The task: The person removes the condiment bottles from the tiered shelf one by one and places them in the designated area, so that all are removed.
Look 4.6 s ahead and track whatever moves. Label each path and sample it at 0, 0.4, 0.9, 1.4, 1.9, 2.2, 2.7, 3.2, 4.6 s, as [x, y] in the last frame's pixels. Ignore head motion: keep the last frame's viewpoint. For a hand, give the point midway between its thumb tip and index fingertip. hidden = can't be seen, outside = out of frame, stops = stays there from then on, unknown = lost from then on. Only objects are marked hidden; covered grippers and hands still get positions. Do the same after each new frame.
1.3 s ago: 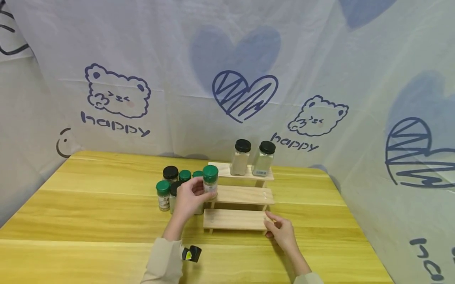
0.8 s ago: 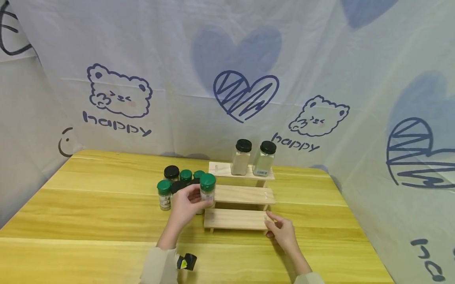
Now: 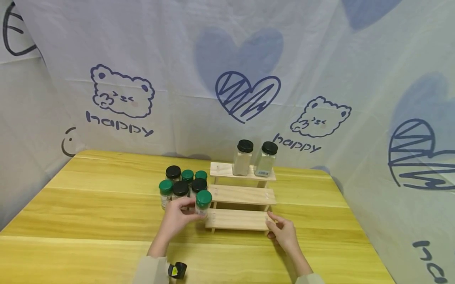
small green-capped spice bottle: [203, 204] [197, 209] [196, 210] stops
left hand: [203, 205] [199, 210] [198, 211] [198, 214] [196, 212] [196, 211] [193, 212] [196, 212] [218, 185]

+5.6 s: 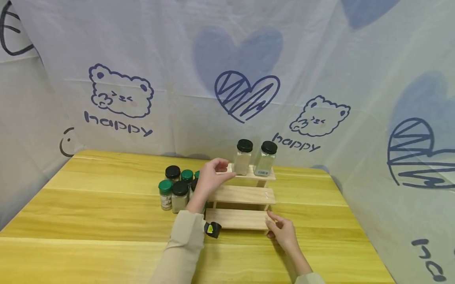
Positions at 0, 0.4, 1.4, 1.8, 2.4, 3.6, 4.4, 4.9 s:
black-capped jar of tan powder: [242, 158] [242, 158] [243, 157] [243, 157] [239, 161] [235, 178] [230, 196] [220, 207]
left hand: [231, 166] [233, 160] [238, 152] [239, 151] [236, 155] [232, 171] [227, 188] [218, 199]

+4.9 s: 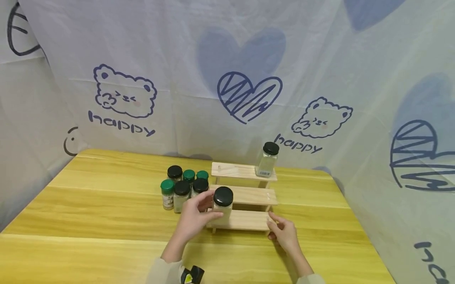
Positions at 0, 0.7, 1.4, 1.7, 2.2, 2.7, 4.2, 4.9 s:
black-capped jar of tan powder: [222, 207] [200, 215] [178, 213] [178, 213] [182, 214] stops
left hand: [220, 199] [200, 207] [179, 206] [178, 207] [182, 207] [183, 206] [179, 205] [176, 200]

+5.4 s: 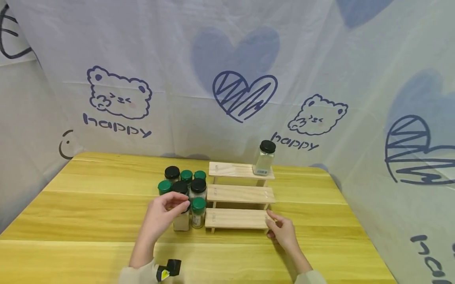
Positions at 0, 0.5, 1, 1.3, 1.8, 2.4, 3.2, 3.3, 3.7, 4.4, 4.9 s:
black-capped pale jar with barcode label: [264, 159] [264, 159] [264, 159] [264, 159] [264, 159] [264, 159] [265, 157] [264, 157] [263, 158] [260, 162] [254, 167]
left hand: [190, 198] [213, 196] [230, 187] [235, 180] [245, 169] [254, 158] [261, 152] [261, 153] [260, 154] [257, 157] [251, 163]

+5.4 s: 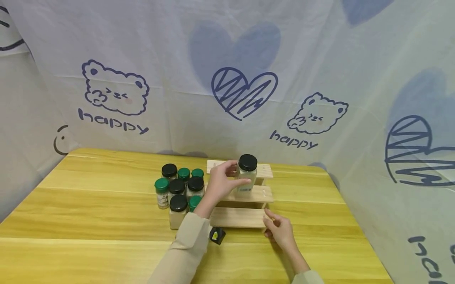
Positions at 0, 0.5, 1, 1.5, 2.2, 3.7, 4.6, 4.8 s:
black-capped pale jar with barcode label: [245, 174] [240, 183] [234, 190] [229, 196] [222, 203] [182, 214] [153, 210] [152, 209]
left hand: [243, 169] [238, 177] [233, 185] [228, 192] [221, 198] [183, 210] [156, 206] [155, 205]

